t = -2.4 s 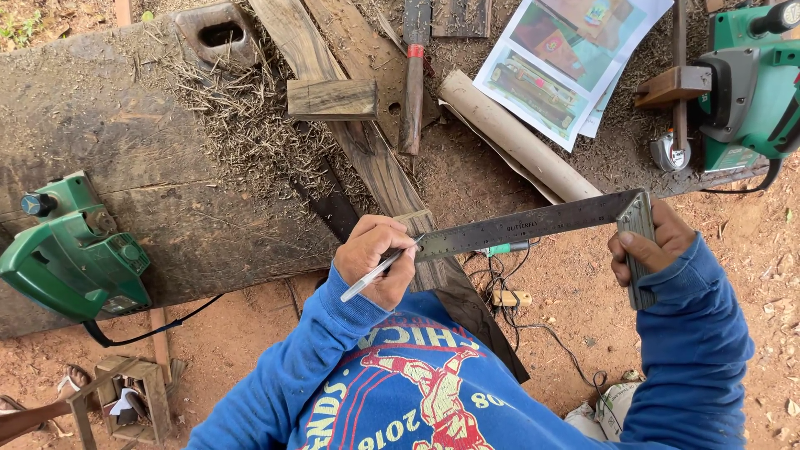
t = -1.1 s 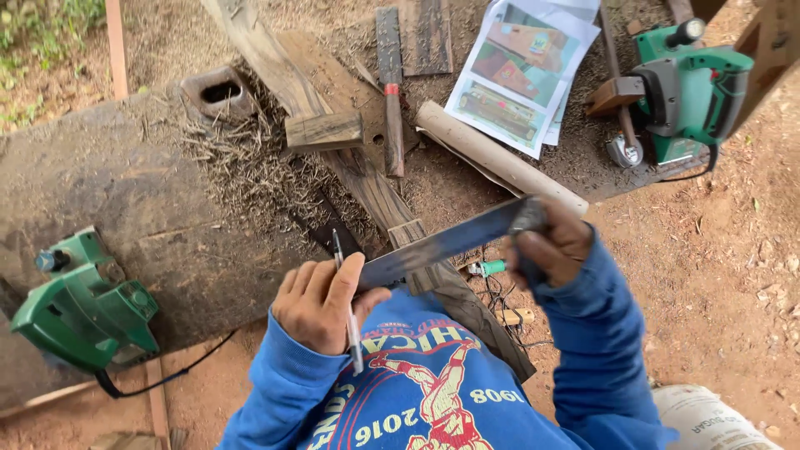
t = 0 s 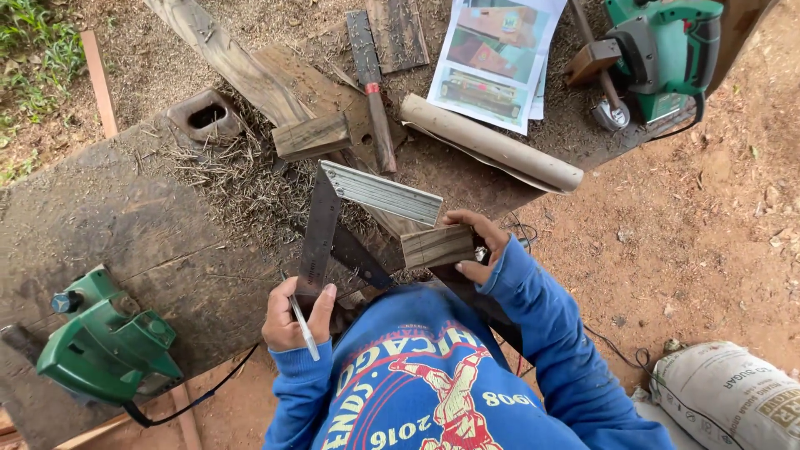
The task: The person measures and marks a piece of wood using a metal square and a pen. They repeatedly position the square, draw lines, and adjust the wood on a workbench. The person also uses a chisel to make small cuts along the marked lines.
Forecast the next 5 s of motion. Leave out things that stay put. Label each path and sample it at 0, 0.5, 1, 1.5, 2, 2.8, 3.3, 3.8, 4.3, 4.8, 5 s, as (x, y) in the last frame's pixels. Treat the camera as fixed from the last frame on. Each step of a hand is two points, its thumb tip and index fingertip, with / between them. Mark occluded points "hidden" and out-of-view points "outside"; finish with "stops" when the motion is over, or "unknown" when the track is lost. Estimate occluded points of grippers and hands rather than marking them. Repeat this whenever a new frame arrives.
metal try square: (325, 215) (204, 244) (176, 215) (375, 228) (420, 239) (404, 238) stops
clear ballpoint pen: (301, 324) (236, 339) (178, 321) (329, 293) (364, 286) (337, 293) (334, 293) (329, 292) (325, 290) (329, 271) (331, 266)
small wooden block: (438, 246) (418, 254) (386, 251) (398, 236) stops
left hand: (329, 286)/(305, 281) (254, 303)/(237, 304) (205, 291)/(189, 283) (316, 281)/(314, 251) (353, 282)/(349, 266) (350, 269)/(346, 266) (349, 271)/(344, 268) (348, 268)/(343, 268) (346, 264)/(344, 264) (349, 260)/(348, 243) (351, 257)/(353, 245)
right hand: (464, 267)/(450, 218) (432, 273)/(456, 220) (355, 282)/(417, 249) (434, 272)/(493, 258) (487, 255)/(503, 247) (380, 275)/(384, 251) (378, 275)/(387, 248) (380, 276)/(387, 249) stops

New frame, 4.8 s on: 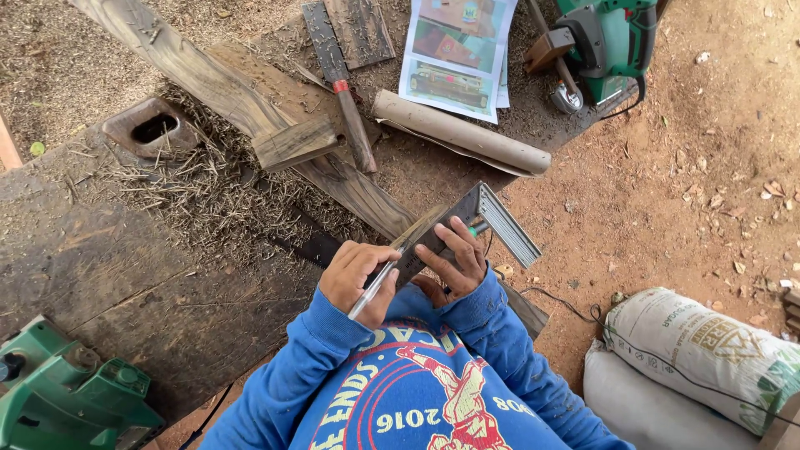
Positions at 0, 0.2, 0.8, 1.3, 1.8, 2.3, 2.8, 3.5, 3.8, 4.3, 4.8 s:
metal try square: (435, 235) (435, 236) (435, 235) (434, 238) (428, 215) (421, 227) (421, 227) stops
clear ballpoint pen: (374, 288) (374, 282) (374, 284) (344, 293) (329, 290) (326, 282) (323, 280) (281, 299) (370, 315) (380, 297) (385, 301)
left hand: (392, 273)/(394, 254) (393, 269)/(398, 256) (392, 269)/(396, 259) (362, 272)/(364, 256) (365, 275)/(367, 282) (363, 272)/(361, 278) (361, 271)/(360, 279) (296, 271)/(288, 260) (391, 298)/(395, 283) (398, 282)/(403, 268) (401, 283)/(406, 270)
right hand: (413, 281)/(420, 251) (415, 280)/(421, 251) (414, 279)/(420, 249) (414, 280)/(420, 252) (463, 228)/(506, 179) (434, 228)/(465, 155) (431, 230)/(466, 166) stops

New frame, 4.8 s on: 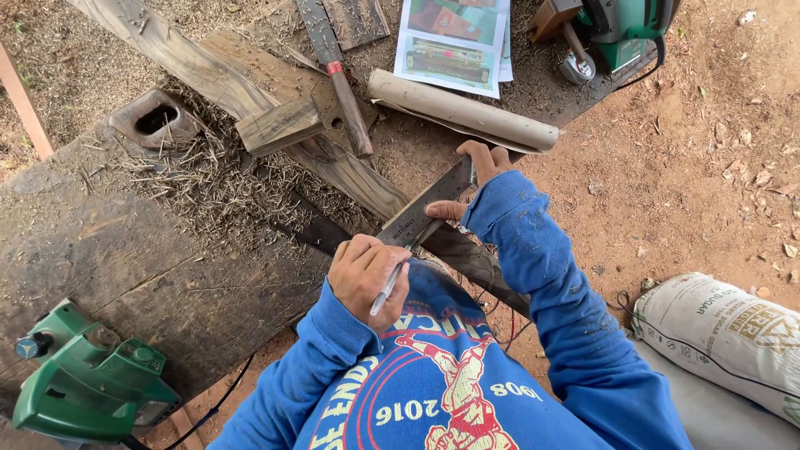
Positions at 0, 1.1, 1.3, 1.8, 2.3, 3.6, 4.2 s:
metal try square: (419, 215) (380, 203) (247, 197) (148, 267) (173, 267) (235, 235) (235, 235)
clear ballpoint pen: (388, 286) (322, 276) (247, 305) (205, 335) (223, 312) (254, 283) (305, 155)
small wooden block: (422, 231) (422, 231) (422, 231) (417, 226) (422, 232) (451, 225) (479, 236)
small wooden block: (280, 126) (280, 126) (280, 126) (280, 126) (280, 126) (280, 126) (335, 125)
left hand: (404, 268)/(407, 254) (354, 248)/(352, 250) (272, 255)/(282, 260) (206, 302)/(211, 309) (225, 297)/(209, 304) (246, 250)/(245, 244) (332, 146)/(308, 114)
right hand: (429, 216)/(463, 149) (453, 203)/(502, 122) (478, 200)/(521, 144) (435, 246)/(422, 202) (431, 254)/(458, 205) (439, 269)/(459, 215) (462, 266)/(481, 218)

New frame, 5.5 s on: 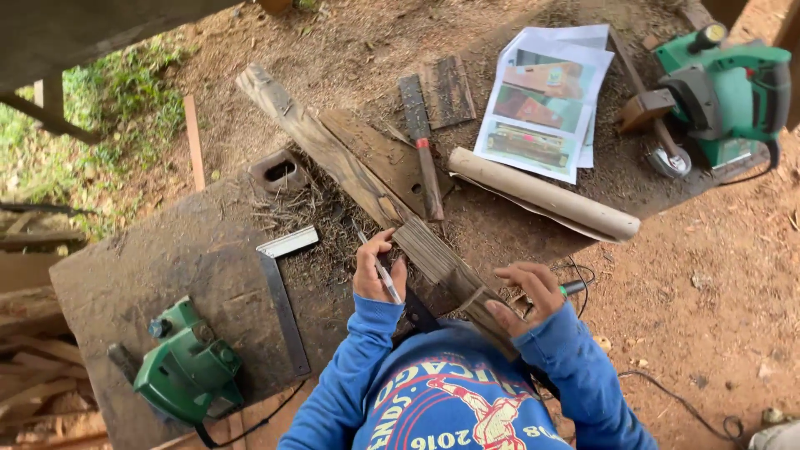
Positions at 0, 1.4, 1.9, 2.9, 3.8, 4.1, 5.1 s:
clear ballpoint pen: (381, 269) (269, 321) (265, 317) (257, 329) (267, 325) (264, 321) (385, 313)
small wooden block: (492, 319) (488, 335) (476, 330) (470, 325) (478, 325) (482, 325) (471, 336)
small wooden block: (426, 249) (415, 266) stops
left hand: (398, 259)/(383, 245) (289, 322)/(275, 321) (284, 320)/(272, 320) (274, 324)/(258, 327) (289, 315)/(270, 320) (292, 311)/(265, 314) (414, 324)/(417, 312)
right hand: (490, 303)/(501, 272) (475, 347)/(501, 315) (466, 342)/(487, 311) (466, 349)/(478, 306) (468, 350)/(489, 312) (471, 342)/(500, 312) (456, 353)/(477, 314)

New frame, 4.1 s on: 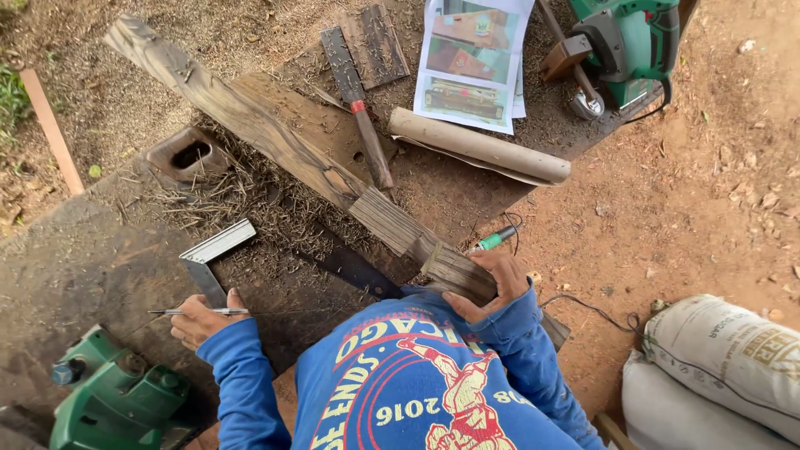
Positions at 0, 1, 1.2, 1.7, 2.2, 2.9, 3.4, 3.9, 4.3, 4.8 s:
clear ballpoint pen: (200, 311) (357, 273) (364, 271) (369, 276) (368, 276) (368, 276) (305, 295) (212, 309) (197, 300) (195, 297)
small wooden block: (459, 275) (455, 286) (447, 287) (442, 288) (442, 289) (441, 289) (452, 281) (456, 282) (451, 286) (442, 279)
left hand: (235, 295)/(201, 302) (392, 281)/(393, 268) (401, 280)/(401, 273) (408, 285)/(407, 280) (407, 285)/(406, 280) (407, 286)/(406, 280) (318, 255)/(326, 237) (232, 303)/(204, 303) (212, 298)/(183, 297) (204, 297)/(187, 295)
right hand: (450, 294)/(477, 259) (440, 306)/(458, 261) (434, 308)/(451, 262) (429, 307)/(446, 264) (429, 307)/(445, 264) (428, 305)/(447, 265) (437, 302)/(456, 260) (440, 299)/(459, 253) (441, 308)/(452, 262) (432, 304)/(445, 258)

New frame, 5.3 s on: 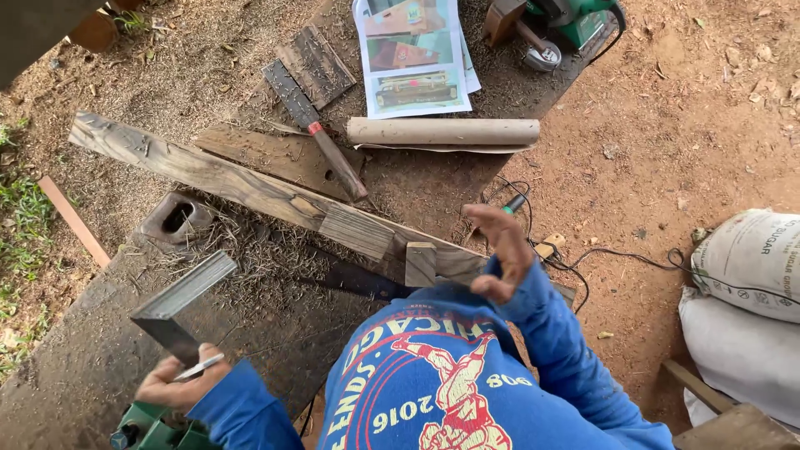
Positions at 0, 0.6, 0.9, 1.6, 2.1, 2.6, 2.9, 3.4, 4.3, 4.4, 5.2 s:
metal try square: (172, 335) (511, 296) (537, 296) (544, 290) (543, 287) (544, 288) (544, 288) (544, 289) (544, 289) (546, 289) hidden
clear ballpoint pen: (196, 369) (390, 347) (358, 330) (380, 312) (379, 307) (379, 307) (379, 307) (379, 307) (379, 308) (376, 308) (211, 355)
left hand: (202, 348)/(175, 372) (419, 325)/(403, 313) (378, 301)/(360, 300) (403, 296)/(386, 292) (403, 293)/(387, 291) (403, 293)/(387, 291) (403, 293)/(387, 290) (404, 293)/(387, 291) (404, 294)/(386, 292) (404, 295)/(386, 292) (210, 317)/(235, 297)
right hand: (466, 295)/(471, 216) (558, 308)/(544, 300) (635, 320)/(602, 280) (642, 311)/(612, 298) (642, 311)/(614, 299) (643, 312)/(615, 300) (642, 313)/(613, 298) (640, 313)/(612, 297) (639, 314)/(613, 301) (647, 312)/(617, 284) (459, 322)/(456, 213)

